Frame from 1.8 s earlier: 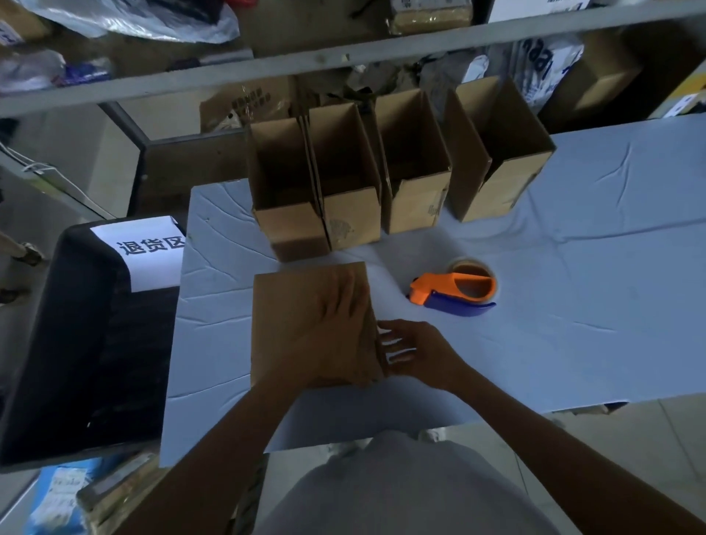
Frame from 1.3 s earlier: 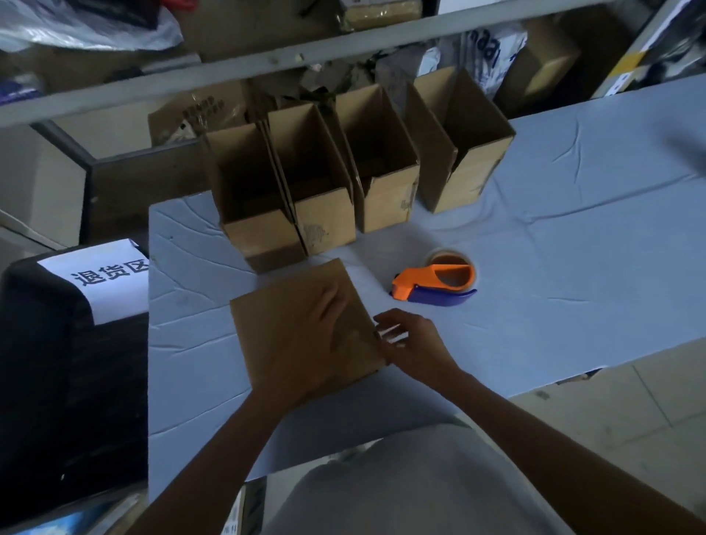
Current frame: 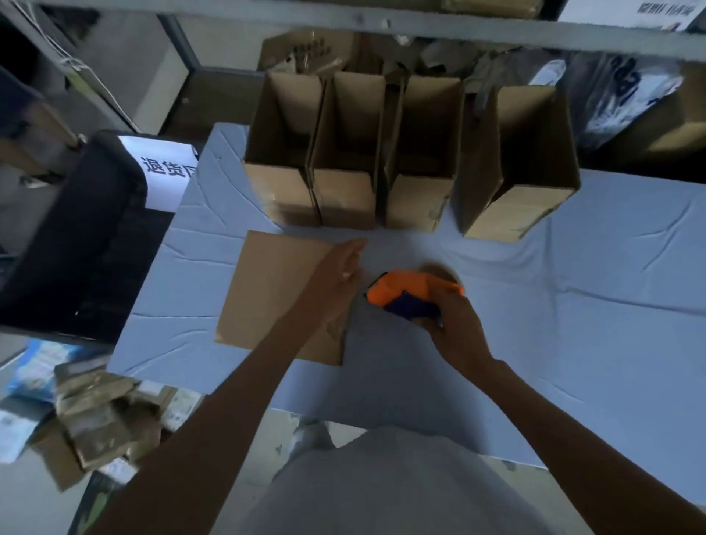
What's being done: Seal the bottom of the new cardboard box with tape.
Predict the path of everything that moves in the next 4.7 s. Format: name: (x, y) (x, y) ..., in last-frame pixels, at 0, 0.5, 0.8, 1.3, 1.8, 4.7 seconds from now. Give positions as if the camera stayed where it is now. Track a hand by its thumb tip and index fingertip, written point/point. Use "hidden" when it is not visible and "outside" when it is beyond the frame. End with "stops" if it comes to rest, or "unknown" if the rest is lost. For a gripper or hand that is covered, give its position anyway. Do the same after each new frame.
orange and blue tape dispenser: (415, 295) (392, 299) (380, 297) (376, 298) (406, 303) (379, 294)
right hand: (417, 319)/(420, 294) (399, 317)/(407, 297) (390, 337)/(394, 289) (389, 334)/(389, 293) (427, 340)/(421, 290) (388, 328)/(393, 267)

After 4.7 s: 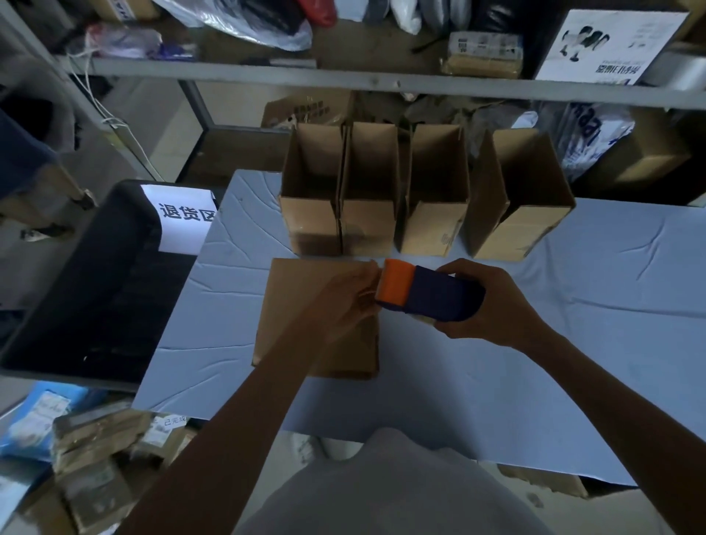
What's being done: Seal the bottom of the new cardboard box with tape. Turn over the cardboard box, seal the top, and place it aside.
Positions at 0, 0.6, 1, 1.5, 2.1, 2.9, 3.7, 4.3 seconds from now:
brown cardboard box: (319, 317) (319, 317) (319, 317) (319, 317) (319, 317) (327, 311) (322, 307) (323, 300)
orange and blue tape dispenser: (430, 292) (436, 280) (430, 286) (453, 311) (443, 320) (417, 319) (437, 303) (446, 312)
left hand: (382, 272)/(395, 275) (369, 257)/(382, 265) (371, 276)/(374, 275) (312, 299)/(313, 311) (330, 317)/(326, 314) (366, 323)/(378, 310) (390, 368)/(384, 311) (355, 272)/(337, 247)
right hand: (431, 330)/(432, 274) (436, 315)/(434, 257) (431, 320)/(426, 266) (469, 342)/(453, 299) (461, 350)/(446, 313) (432, 339)/(426, 308) (435, 339)/(439, 294) (371, 329)/(378, 267)

